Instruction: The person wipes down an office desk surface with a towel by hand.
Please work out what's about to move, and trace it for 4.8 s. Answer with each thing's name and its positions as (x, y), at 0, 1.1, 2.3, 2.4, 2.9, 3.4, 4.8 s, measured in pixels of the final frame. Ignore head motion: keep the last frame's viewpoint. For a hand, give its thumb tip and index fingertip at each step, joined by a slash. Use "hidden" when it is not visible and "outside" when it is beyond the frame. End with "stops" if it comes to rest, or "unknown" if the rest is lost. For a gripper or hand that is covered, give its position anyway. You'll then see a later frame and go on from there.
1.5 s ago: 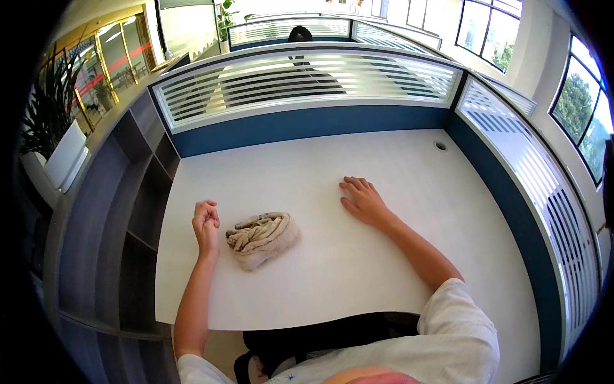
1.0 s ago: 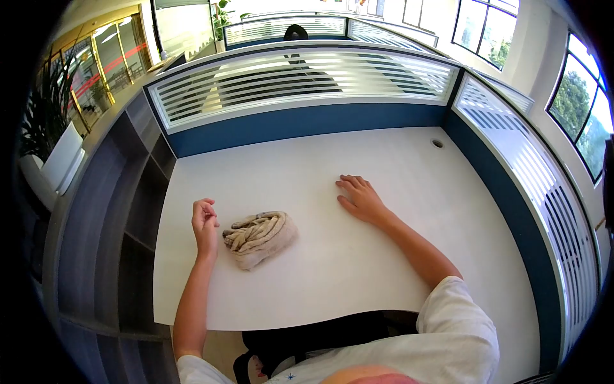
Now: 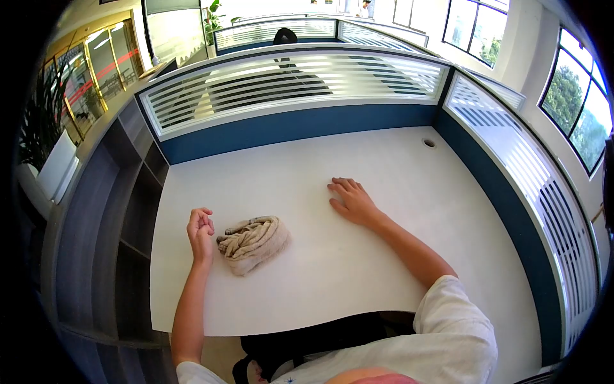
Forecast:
beige towel: (253, 245) (253, 245) (212, 211) (253, 224) (198, 203) (312, 274) (297, 248)
left hand: (208, 230)/(204, 224) (210, 231)/(206, 226) (217, 228)/(201, 203) (253, 247)/(243, 213) (199, 219)/(184, 199) (292, 289)/(297, 260) (283, 269)/(278, 243)

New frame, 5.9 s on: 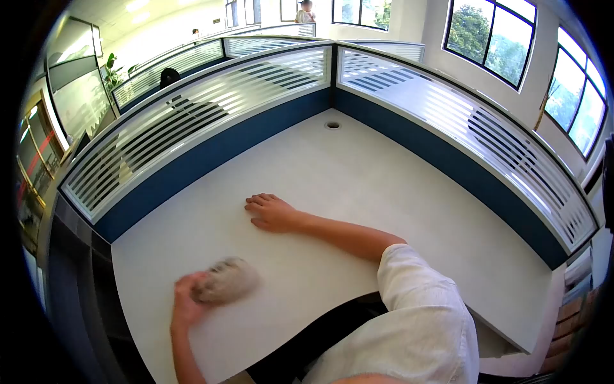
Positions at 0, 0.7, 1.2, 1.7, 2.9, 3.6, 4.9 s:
beige towel: (225, 282) (275, 293) (160, 268) (157, 266) (237, 285) (246, 292) (217, 270)
left hand: (220, 302)/(207, 277) (261, 316)/(255, 288) (163, 284)/(147, 277) (157, 283)/(140, 272) (232, 305)/(220, 281) (233, 310)/(228, 284) (213, 294)/(199, 269)

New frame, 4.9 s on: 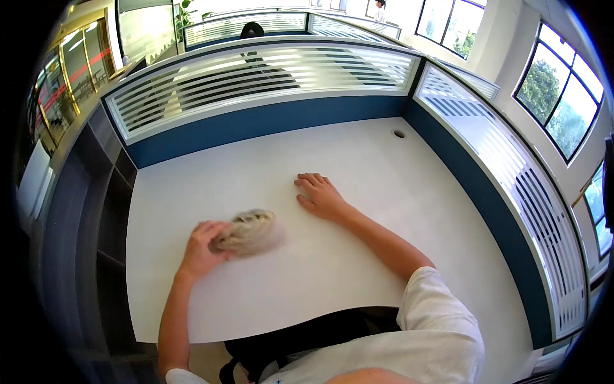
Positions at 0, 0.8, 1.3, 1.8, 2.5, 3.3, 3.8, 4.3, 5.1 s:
beige towel: (248, 234) (244, 236) (241, 237) (229, 226) (235, 252) (249, 260) (261, 280) (253, 252) (267, 284)
left hand: (234, 256)/(230, 227) (233, 254)/(230, 226) (242, 261)/(231, 231) (229, 238)/(219, 212) (241, 270)/(229, 229) (238, 254)/(244, 255) (216, 237)/(209, 217) (199, 233)/(190, 215) (211, 238)/(211, 232)
right hand: (299, 198)/(297, 182) (302, 195)/(298, 181) (255, 260)/(241, 228) (232, 239)/(226, 209) (243, 266)/(231, 238) (260, 280)/(230, 246) (253, 301)/(225, 274) (241, 260)/(229, 228) (258, 297)/(243, 271)

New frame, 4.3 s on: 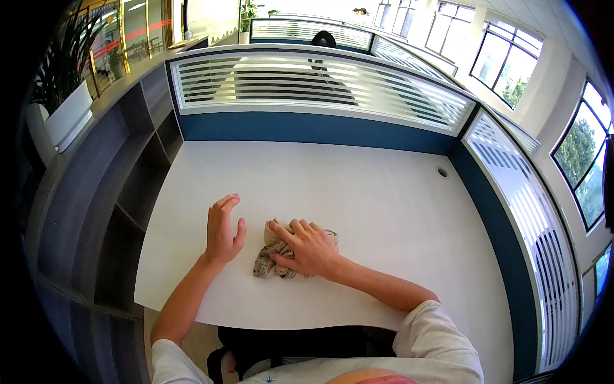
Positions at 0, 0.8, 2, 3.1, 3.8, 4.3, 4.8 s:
beige towel: (289, 252) (293, 285) (293, 273) (315, 217) (310, 219) (273, 271) (295, 228)
left hand: (240, 219)/(237, 200) (247, 227)/(249, 221) (256, 239)/(257, 211) unknown
right hand: (275, 256)/(272, 223) (280, 295)/(273, 267) (277, 285)/(273, 258) (307, 224)/(317, 196) (315, 224)/(318, 197) (284, 281)/(272, 247) (305, 239)/(297, 216)

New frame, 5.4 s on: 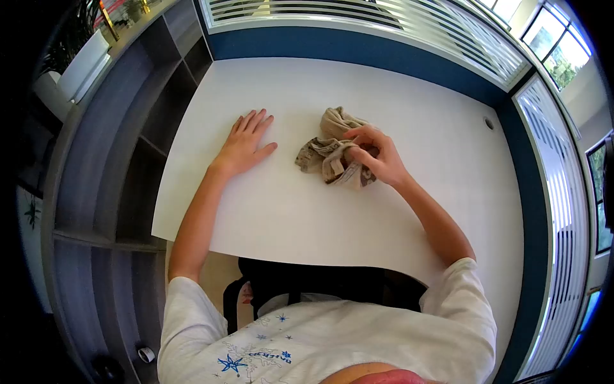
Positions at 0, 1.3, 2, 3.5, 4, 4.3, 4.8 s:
beige towel: (336, 151) (323, 172) (308, 219) (320, 170) (313, 186) (321, 170) (336, 147)
right hand: (357, 150)/(345, 140) (330, 190)/(331, 162) (319, 245)/(308, 195) (327, 186)/(334, 152) (323, 199)/(326, 163) (327, 187)/(339, 156) (341, 156)/(353, 129)

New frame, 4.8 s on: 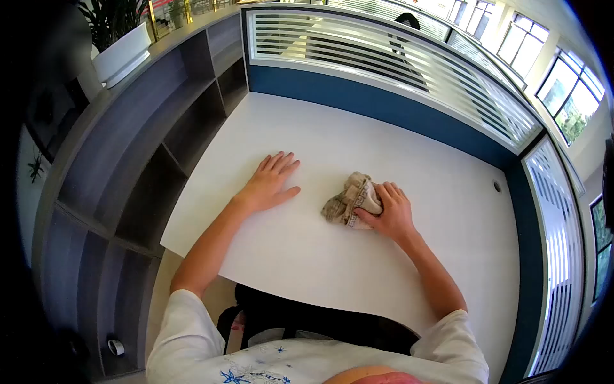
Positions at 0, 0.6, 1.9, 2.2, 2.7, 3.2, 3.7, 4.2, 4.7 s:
beige towel: (353, 202) (342, 223) (331, 256) (348, 229) (326, 268) (334, 271) (334, 270) (340, 255) (354, 229)
right hand: (356, 210)/(371, 187) (346, 238)/(350, 205) (330, 265)/(335, 234) (347, 232)/(361, 211) (321, 272)/(334, 251) (310, 280)/(330, 258) (315, 278)/(327, 257) (324, 254)/(338, 241) (342, 227)/(356, 209)

